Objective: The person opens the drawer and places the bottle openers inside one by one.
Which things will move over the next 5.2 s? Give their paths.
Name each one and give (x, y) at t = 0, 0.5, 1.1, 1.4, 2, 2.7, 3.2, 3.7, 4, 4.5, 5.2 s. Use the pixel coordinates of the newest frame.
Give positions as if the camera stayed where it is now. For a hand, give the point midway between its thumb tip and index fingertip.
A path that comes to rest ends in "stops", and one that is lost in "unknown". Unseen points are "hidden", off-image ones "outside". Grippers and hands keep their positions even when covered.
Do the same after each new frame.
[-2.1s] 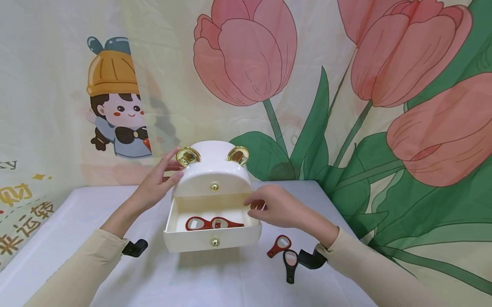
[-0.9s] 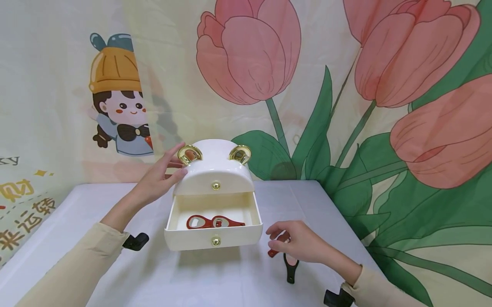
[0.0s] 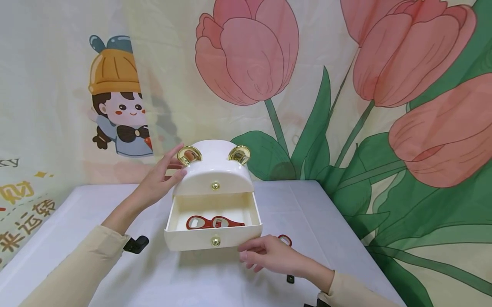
white rectangular drawer with gold knob: (214, 226) (214, 226) (214, 224) (214, 220) (214, 212) (214, 206) stops
right hand: (238, 256) (214, 254) (209, 243) (209, 236) (209, 223) (209, 215) (209, 211) (212, 214) (217, 222) (214, 230) (209, 228)

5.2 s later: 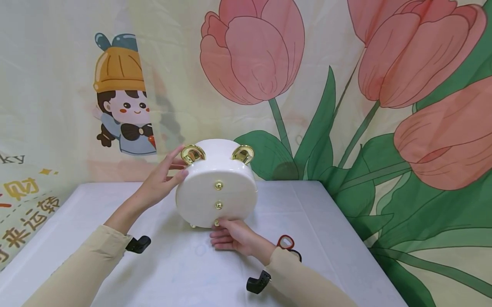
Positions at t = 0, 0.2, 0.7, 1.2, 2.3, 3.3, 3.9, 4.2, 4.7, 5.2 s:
white curved drawer with gold knob: (216, 220) (216, 221) (216, 225) (216, 231) (217, 239) stops
right hand: (211, 227) (212, 227) (211, 236) (211, 247) (211, 264) (230, 271) (277, 251) (286, 255) (291, 260) (305, 260)

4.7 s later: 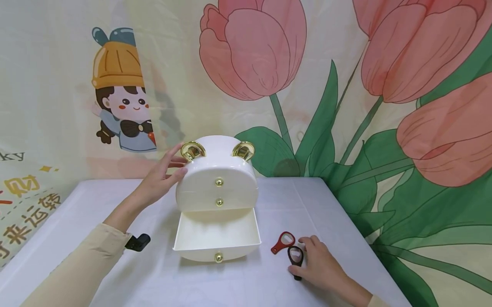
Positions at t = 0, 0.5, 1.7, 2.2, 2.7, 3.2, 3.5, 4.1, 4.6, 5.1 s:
black bottle opener: (296, 260) (306, 253) (297, 238) (271, 221) (245, 219) (223, 225) (213, 230) (206, 236) (206, 240) (214, 242)
right hand: (292, 257) (306, 257) (299, 242) (274, 225) (247, 223) (227, 229) (217, 234) (209, 239) (208, 243) (212, 239)

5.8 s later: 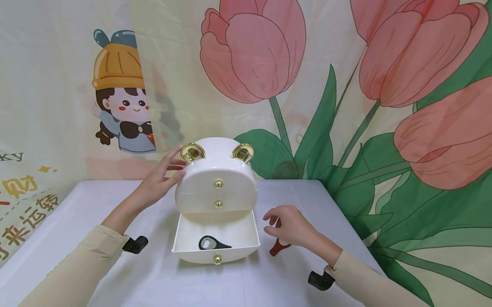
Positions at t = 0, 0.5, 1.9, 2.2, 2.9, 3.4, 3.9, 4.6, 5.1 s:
red bottle opener: (279, 247) (279, 247) (272, 235) (274, 235) (274, 236) (271, 225) (251, 223) (223, 235) (219, 240)
right hand: (262, 228) (280, 248) (274, 241) (275, 240) (275, 239) (273, 227) (251, 225) (223, 237) (220, 242)

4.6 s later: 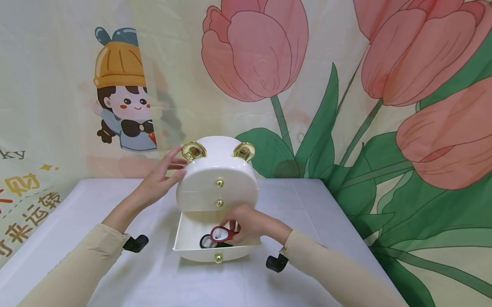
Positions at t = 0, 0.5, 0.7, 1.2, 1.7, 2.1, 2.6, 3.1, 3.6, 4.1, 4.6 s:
white curved drawer with gold knob: (218, 237) (218, 237) (218, 237) (218, 237) (218, 237) (218, 237) (218, 237) (217, 237) (217, 234) (218, 231) (218, 227)
black bottle opener: (208, 243) (208, 243) (208, 243) (208, 243) (208, 243) (208, 243) (208, 243) (208, 243) (203, 239) (205, 233) (205, 228)
right hand: (224, 236) (221, 241) (222, 238) (234, 235) (233, 266) (223, 272) (215, 269) (212, 264) (211, 256) (214, 249) (214, 242)

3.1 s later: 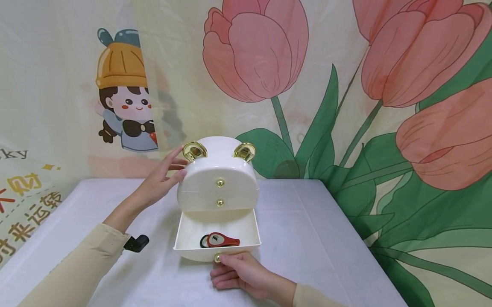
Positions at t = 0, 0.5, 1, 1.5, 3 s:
white curved drawer with gold knob: (218, 236) (217, 233) (218, 231) (218, 227) (217, 218)
black bottle opener: (205, 242) (205, 237) (206, 231) (207, 226) hidden
red bottle opener: (222, 240) (222, 235) (223, 230) (223, 224) hidden
right hand: (212, 264) (212, 255) (214, 248) (215, 241) (213, 223)

